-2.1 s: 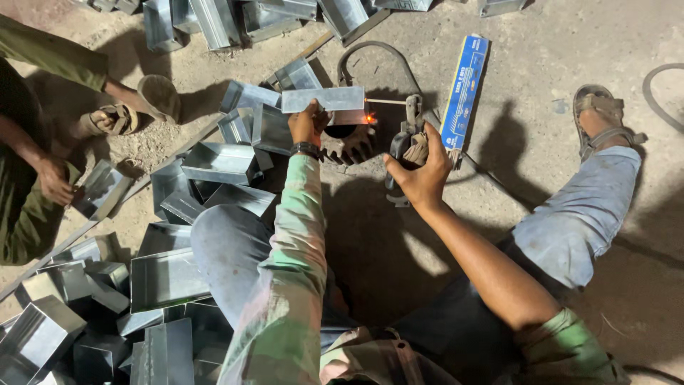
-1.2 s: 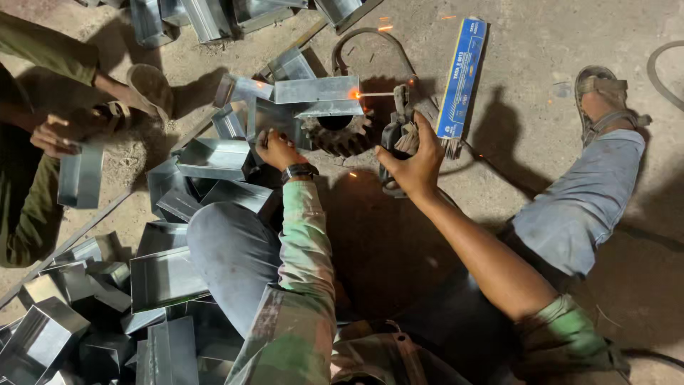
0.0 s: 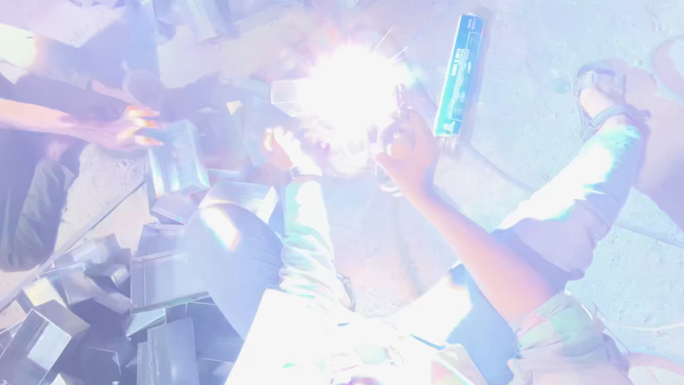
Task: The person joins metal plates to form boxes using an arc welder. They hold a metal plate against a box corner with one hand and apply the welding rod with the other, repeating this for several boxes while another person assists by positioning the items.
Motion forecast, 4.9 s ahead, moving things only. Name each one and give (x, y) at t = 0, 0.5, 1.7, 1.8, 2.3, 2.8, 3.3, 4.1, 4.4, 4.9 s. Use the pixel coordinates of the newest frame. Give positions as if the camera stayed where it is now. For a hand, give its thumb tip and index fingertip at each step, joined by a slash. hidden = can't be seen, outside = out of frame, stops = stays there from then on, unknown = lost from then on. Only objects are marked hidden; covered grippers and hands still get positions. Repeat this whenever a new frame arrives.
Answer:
welding electrode holder with rod: (398, 133) (395, 135) (401, 140) (401, 139) (397, 141) (394, 141) (406, 135) (397, 134) (396, 135) (424, 120)
galvanized sheet-metal box: (313, 95) (313, 95) (323, 99) (325, 101) (326, 101) (326, 101) (326, 101) (326, 101) (326, 101) (331, 98)
left hand: (279, 130)/(272, 130) (278, 132)/(273, 135) (334, 83)/(332, 80) (341, 85)/(340, 83) (271, 63)/(268, 61) (264, 63)/(262, 59) (319, 85)/(306, 68) (254, 75)/(254, 43) (256, 72)/(255, 38) (324, 108)/(315, 71)
right hand: (377, 148)/(409, 111) (378, 152)/(408, 115) (375, 150)/(417, 130) (374, 152)/(416, 132) (369, 152)/(408, 132) (366, 154)/(406, 130) (378, 143)/(420, 124) (373, 148)/(411, 124) (373, 148)/(408, 126) (396, 127)/(440, 111)

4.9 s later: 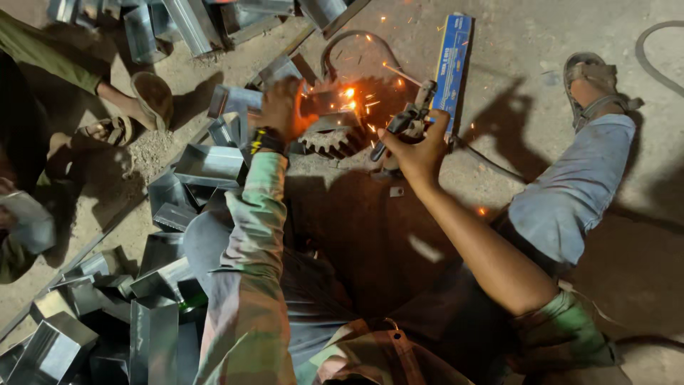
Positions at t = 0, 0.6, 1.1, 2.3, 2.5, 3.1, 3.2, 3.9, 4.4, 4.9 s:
welding electrode holder with rod: (407, 122) (434, 120) (431, 132) (410, 134) (405, 136) (388, 139) stops
galvanized sheet-metal box: (252, 139) (252, 139) (252, 139) (258, 155) (255, 154) (308, 92) stops
left hand: (312, 118)/(300, 82) (289, 46)/(292, 25) (247, 150)/(216, 148) (274, 153)/(267, 151) (256, 141)/(249, 142) (329, 86)/(325, 84) (323, 90)/(319, 92) (265, 138)/(256, 140) (265, 140)/(256, 142) (269, 136)/(259, 137)
right hand: (381, 130)/(423, 112) (407, 122)/(448, 119) (407, 135)/(446, 125) (387, 139)/(423, 123) (384, 140)/(419, 122) (368, 156)/(402, 129) (366, 155)/(401, 127) (365, 150)/(397, 127) stops

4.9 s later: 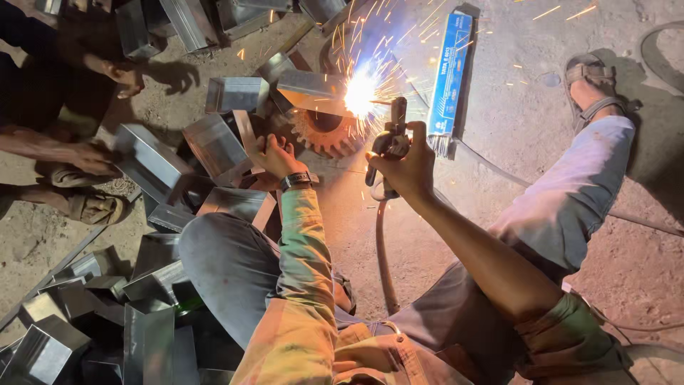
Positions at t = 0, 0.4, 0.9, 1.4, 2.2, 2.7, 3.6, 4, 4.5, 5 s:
galvanized sheet-metal box: (317, 94) (317, 94) (312, 97) (315, 118) (315, 116) (315, 116) (315, 117) (323, 130) (315, 100) (320, 98)
left hand: (271, 134)/(260, 135) (276, 119)/(274, 120) (301, 87)/(293, 80) (321, 105)/(320, 100) (266, 70)/(261, 70) (270, 71)/(267, 71) (323, 146)/(322, 132) (296, 112)/(309, 118) (300, 94)/(305, 95) (310, 96)/(307, 105)
right hand: (367, 154)/(402, 128) (375, 150)/(411, 125) (369, 153)/(405, 133) (362, 157)/(400, 134) (360, 161)/(397, 139) (358, 163)/(395, 140) (370, 151)/(408, 133) stops

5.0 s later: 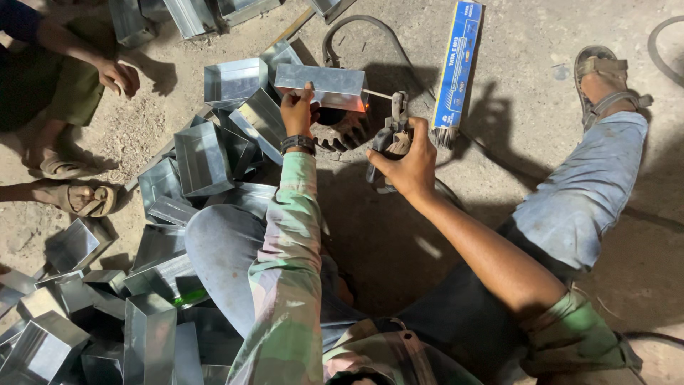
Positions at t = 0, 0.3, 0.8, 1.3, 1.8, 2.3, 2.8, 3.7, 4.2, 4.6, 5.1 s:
welding electrode holder with rod: (393, 135) (392, 134) (397, 135) (392, 133) (405, 127) (396, 135) (390, 140) (391, 140) (396, 138) (442, 119) (448, 127)
galvanized sheet-metal box: (320, 87) (318, 87) (318, 87) (318, 87) (313, 91) (317, 111) (321, 112) (325, 110) (326, 113) (327, 114) hidden
left hand: (309, 85)/(306, 93) (277, 87)/(269, 92) (258, 87)/(245, 88) (266, 87)/(252, 86) (289, 88)/(282, 89) (324, 92)/(326, 91) (326, 93)/(319, 85) (269, 62)/(265, 61) (276, 63)/(271, 55) (335, 115)/(329, 89) (290, 64)/(282, 47)
right hand: (370, 150)/(407, 124) (369, 150)/(405, 122) (377, 150)/(404, 124) (373, 150)/(400, 121) (380, 140)/(422, 118) (370, 149)/(409, 125) (365, 155)/(404, 129) (365, 154)/(400, 131) (371, 148)/(409, 125) (412, 120)/(455, 114) (423, 125)/(461, 123)

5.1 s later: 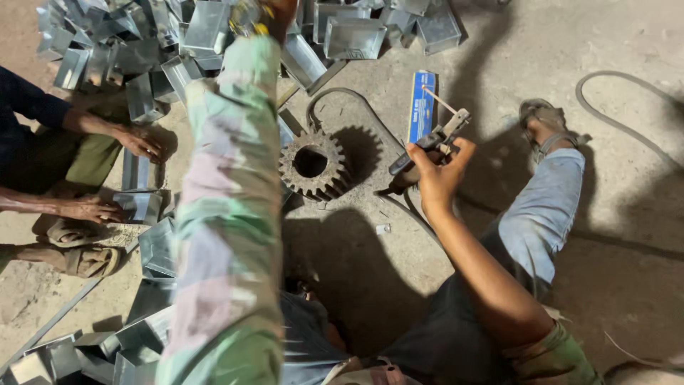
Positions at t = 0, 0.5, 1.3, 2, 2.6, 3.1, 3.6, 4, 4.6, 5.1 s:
welding electrode holder with rod: (434, 147) (429, 150) (409, 161) (392, 165) (383, 160) (378, 156) (380, 158) stops
galvanized sheet-metal box: (255, 155) (255, 155) (260, 176) (302, 139) (307, 136) (311, 129) (311, 129) (306, 125) (301, 120) (321, 132)
left hand: (290, 95)/(283, 80) (228, 145)/(226, 145) (248, 164)/(254, 172) (306, 125)/(303, 113) (298, 143)/(296, 130) (236, 127)/(212, 111) (244, 126)/(223, 113) (259, 132)/(241, 126) (296, 105)/(294, 106) (313, 111)/(309, 99)
right hand: (411, 146)/(446, 142) (409, 148)/(447, 140) (391, 165)/(426, 151) (371, 174)/(405, 153) (366, 174)/(393, 147) (363, 173)/(385, 145) (363, 172)/(379, 149) (367, 171)/(385, 151) (360, 174)/(394, 155) (357, 172)/(392, 154)

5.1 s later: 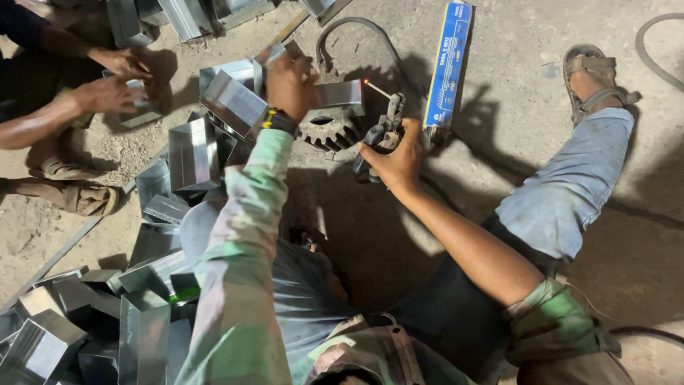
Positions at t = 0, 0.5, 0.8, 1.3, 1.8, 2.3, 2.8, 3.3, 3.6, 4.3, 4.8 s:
welding electrode holder with rod: (385, 134) (383, 132) (384, 132) (381, 132) (383, 129) (379, 129) (378, 127) (401, 124) (399, 122) (392, 129) (379, 144)
galvanized sheet-metal box: (323, 99) (319, 95) (319, 95) (319, 95) (319, 95) (319, 95) (319, 95) (322, 105) (314, 113) (316, 97) (314, 93)
left hand: (313, 75)/(309, 62) (223, 53)/(222, 53) (235, 55)/(232, 53) (251, 59)/(251, 57) (299, 86)/(287, 68) (286, 91)/(293, 61) (259, 72)/(260, 40) (314, 122)/(315, 89) (325, 142)/(326, 135) (312, 110)/(317, 102) (256, 71)/(257, 58)
right hand: (360, 143)/(398, 124) (359, 142)/(398, 122) (361, 142)/(395, 125) (357, 142)/(395, 124) (363, 138)/(396, 121) (357, 142)/(388, 121) (356, 139)/(389, 118) (378, 131)/(416, 116) (374, 132)/(412, 117) (368, 143)/(403, 122) (360, 160)/(392, 133)

